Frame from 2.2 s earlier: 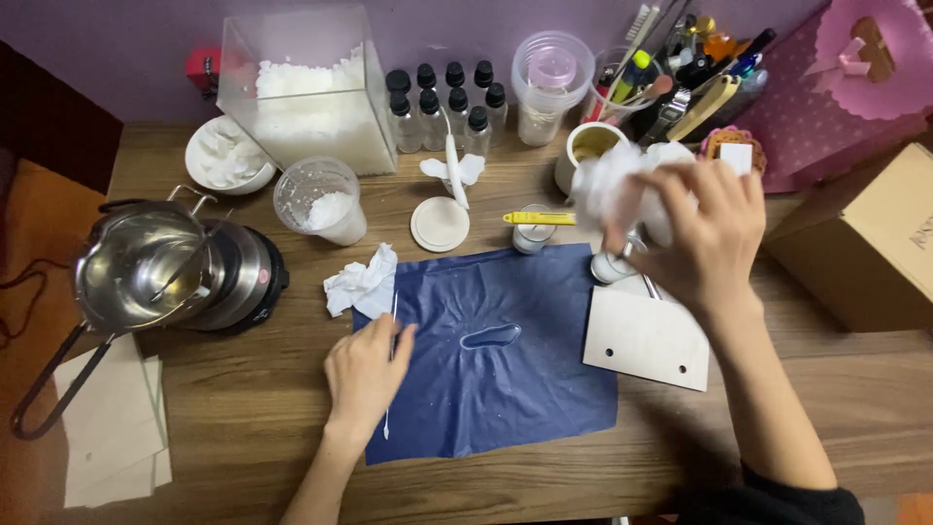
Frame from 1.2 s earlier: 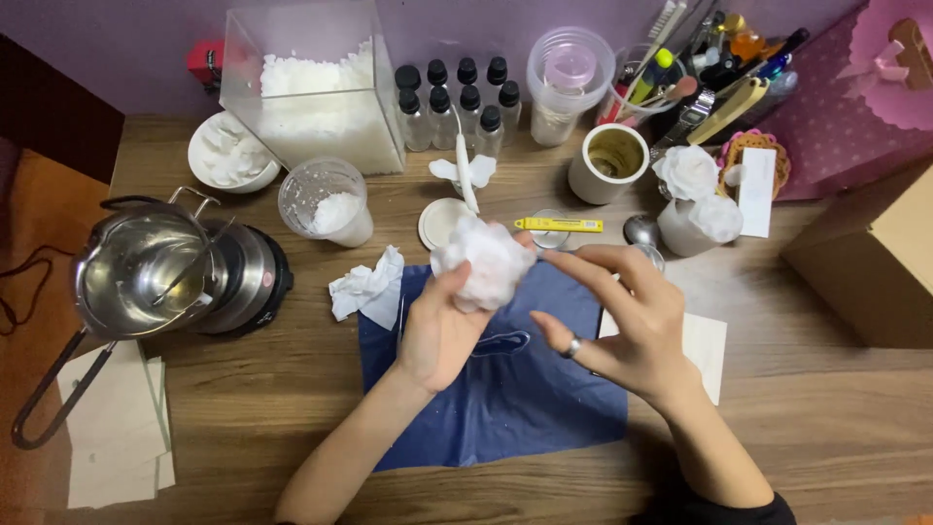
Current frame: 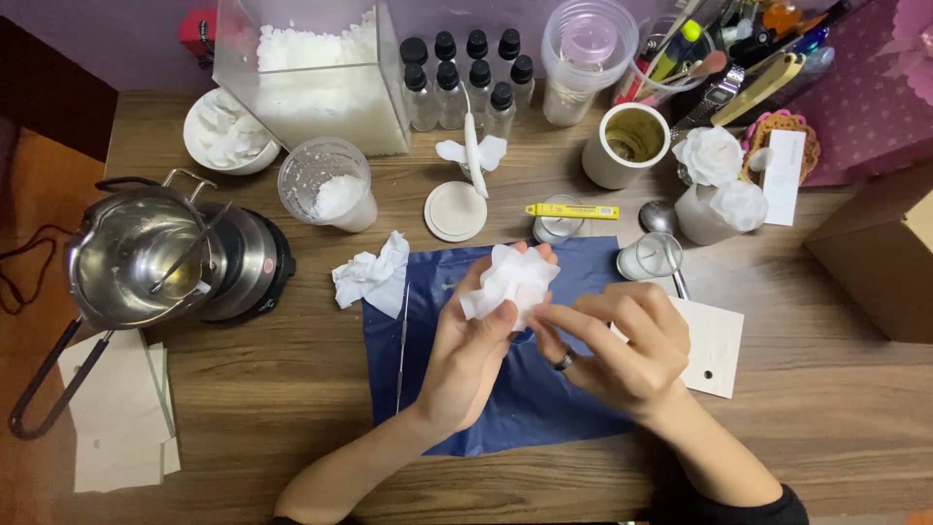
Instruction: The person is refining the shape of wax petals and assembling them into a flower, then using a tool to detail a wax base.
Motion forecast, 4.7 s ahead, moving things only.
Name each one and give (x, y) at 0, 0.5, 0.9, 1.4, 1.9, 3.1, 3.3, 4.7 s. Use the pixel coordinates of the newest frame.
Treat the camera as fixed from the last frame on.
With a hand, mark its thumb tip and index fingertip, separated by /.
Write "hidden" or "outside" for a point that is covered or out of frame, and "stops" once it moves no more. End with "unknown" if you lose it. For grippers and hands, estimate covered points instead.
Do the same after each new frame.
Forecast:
white wax rose with pale pink center: (509, 284) (513, 287) (512, 286) (510, 289) (500, 280) (521, 289) (512, 285) (531, 268)
left hand: (514, 301)/(521, 245) (527, 307)/(521, 245) (526, 307)/(520, 246) (485, 287)/(526, 243) (472, 263)/(523, 250) (461, 247)/(556, 289) (462, 259)/(549, 293) (457, 258)/(542, 268)
right hand: (545, 308)/(544, 312) (545, 303)/(543, 311) (544, 300)/(543, 310) (572, 340)/(578, 339) (519, 326)/(534, 265) (585, 275)/(566, 237) (573, 268)/(559, 233) (549, 301)/(549, 205)

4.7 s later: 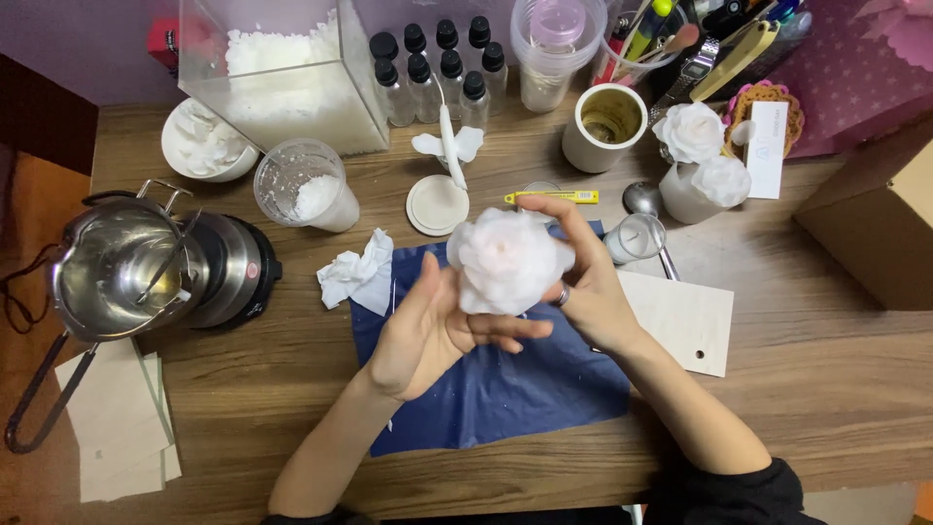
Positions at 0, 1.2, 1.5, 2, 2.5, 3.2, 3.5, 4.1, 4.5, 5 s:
white wax rose with pale pink center: (506, 261) (527, 258) (523, 257) (527, 252) (483, 295) (455, 264) (460, 265) (488, 288) (536, 250) (623, 95)
left hand: (429, 256)/(518, 260) (476, 283)/(498, 279) (457, 266)/(483, 272) (467, 263)/(480, 237) (501, 322)/(492, 259) (487, 291)/(473, 254) (489, 290)/(476, 263) (490, 305)/(479, 297) (507, 303)/(511, 283) (498, 271)/(506, 269)
right hand: (523, 293)/(523, 195) (540, 281)/(520, 275) (541, 273)/(519, 279) (516, 282)/(520, 245) (492, 316)/(509, 273) (589, 255)/(615, 219) (555, 281)/(574, 156) (495, 355)/(474, 245) (527, 293)/(520, 215) (598, 115)/(644, 51)

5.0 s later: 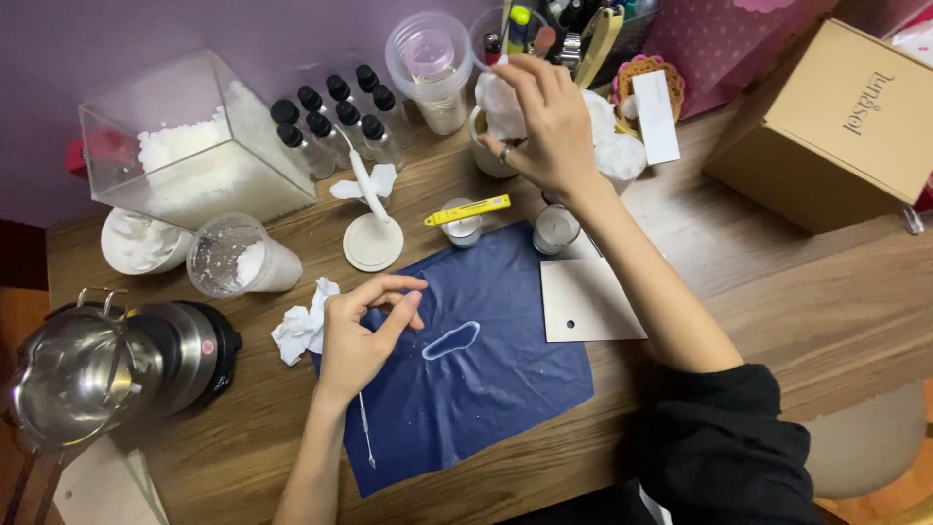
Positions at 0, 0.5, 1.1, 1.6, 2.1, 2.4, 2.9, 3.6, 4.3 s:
white wax rose with pale pink center: (503, 105) (498, 124) (501, 120) (500, 133) stops
thin metal sculpting tool: (362, 404) (362, 404) (362, 404) (341, 397) (423, 423) (505, 411) (463, 410) (481, 405) (488, 397)
left hand: (417, 295)/(426, 291) (418, 301)/(426, 300) (363, 349)/(346, 368) (359, 378)/(351, 388) (455, 383)/(465, 392) (405, 348)/(415, 354) (378, 341)/(391, 330) (394, 343)/(402, 334) (424, 370)/(418, 331)
right hand: (484, 128)/(499, 65) (474, 160)/(492, 90) (497, 160)/(503, 108) (454, 358)/(446, 342) (439, 424)/(440, 440) (516, 396)/(507, 399) (467, 411)/(447, 395) (473, 405)/(450, 382) (473, 392)/(448, 375)

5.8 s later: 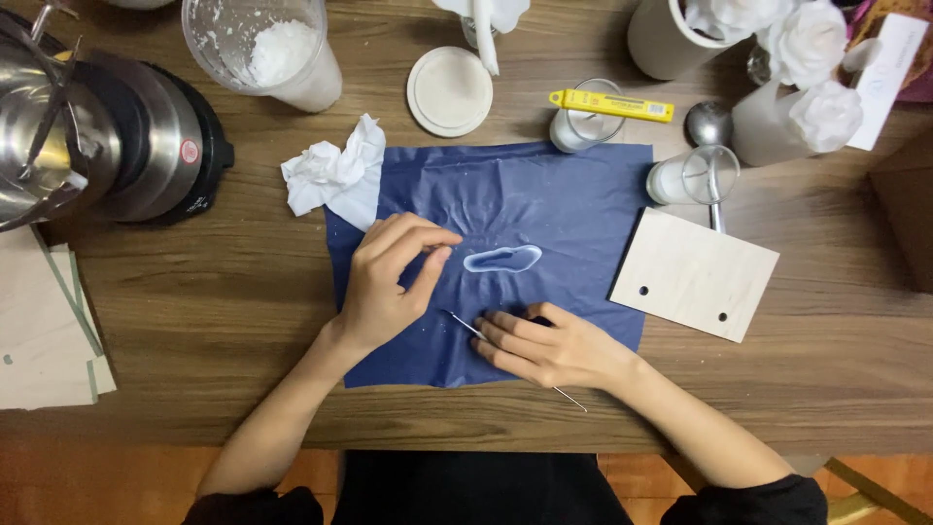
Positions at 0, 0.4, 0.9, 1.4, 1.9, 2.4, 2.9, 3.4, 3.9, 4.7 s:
white wax rose with pale pink center: (733, 15) (733, 15) outside outside outside (547, 195) (511, 202) (507, 186) (504, 175) (520, 195)
left hand: (447, 244)/(461, 241) (447, 246)/(459, 244) (466, 267)/(478, 268) (482, 284)/(490, 285) (496, 248)/(510, 239) (541, 250)/(561, 181) (536, 248)/(537, 172) (457, 224)/(458, 171) (453, 234)/(453, 185) (527, 238)/(529, 181)
right hand: (498, 354)/(484, 340) (532, 345)/(510, 330) (694, 29)/outside outside outside (574, 248)/(572, 130) (866, 193)/(688, 36) (491, 279)/(464, 235) (477, 290)/(463, 271) (488, 281)/(480, 272)

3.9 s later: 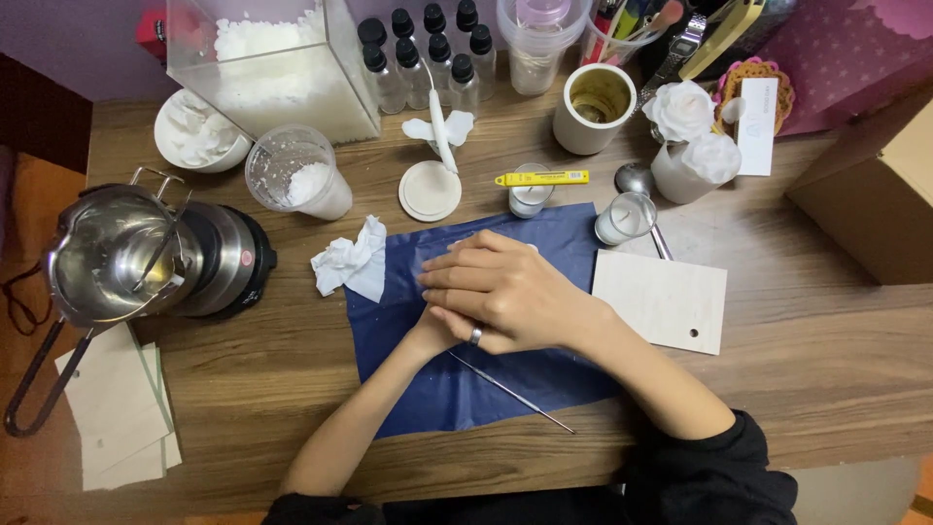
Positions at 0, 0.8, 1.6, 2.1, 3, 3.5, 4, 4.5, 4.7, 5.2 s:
white wax rose with pale pink center: (488, 251) (496, 262) (448, 266) (450, 258) (622, 81) (596, 96) (601, 91) (597, 106) (597, 106) hidden
left hand: (453, 305)/(447, 265) (506, 294)/(500, 249) (504, 273)/(494, 238) (496, 269)/(487, 251) (497, 292)/(498, 274) (460, 335)/(467, 325) (452, 331)/(459, 323) (441, 325)/(448, 325) (432, 315)/(436, 318) (447, 325)/(444, 322)
right hand: (430, 311)/(425, 305) (438, 306)/(439, 305) outside (545, 221)/(525, 163) (616, 110)/(629, 54) (579, 123)/(592, 71) (585, 112)/(598, 64) (566, 285)/(581, 290) (506, 396)/(523, 392) (508, 399)/(523, 393)

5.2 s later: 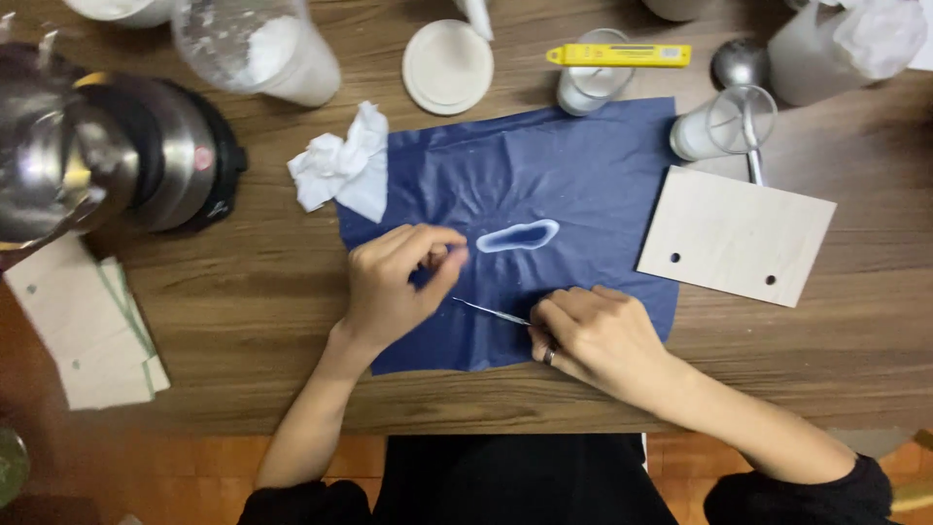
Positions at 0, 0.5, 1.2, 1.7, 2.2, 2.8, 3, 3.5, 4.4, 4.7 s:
thin metal sculpting tool: (534, 325) (554, 324) (639, 317) (585, 334) (564, 339) (551, 333) (553, 348) (545, 342) stops
left hand: (466, 253)/(463, 248) (474, 281)/(481, 292) (453, 242)/(453, 261) (449, 250)/(471, 252) (444, 236)/(469, 231) (475, 261)/(485, 220) stops
right hand: (533, 337)/(550, 331) (547, 328)/(541, 310) (582, 297)/(553, 290) (538, 310)/(532, 304) (530, 314)/(512, 308) (532, 320)/(505, 301) (517, 311)/(503, 303) (513, 304)/(503, 292) (514, 297)/(501, 285) (514, 295)/(501, 283)

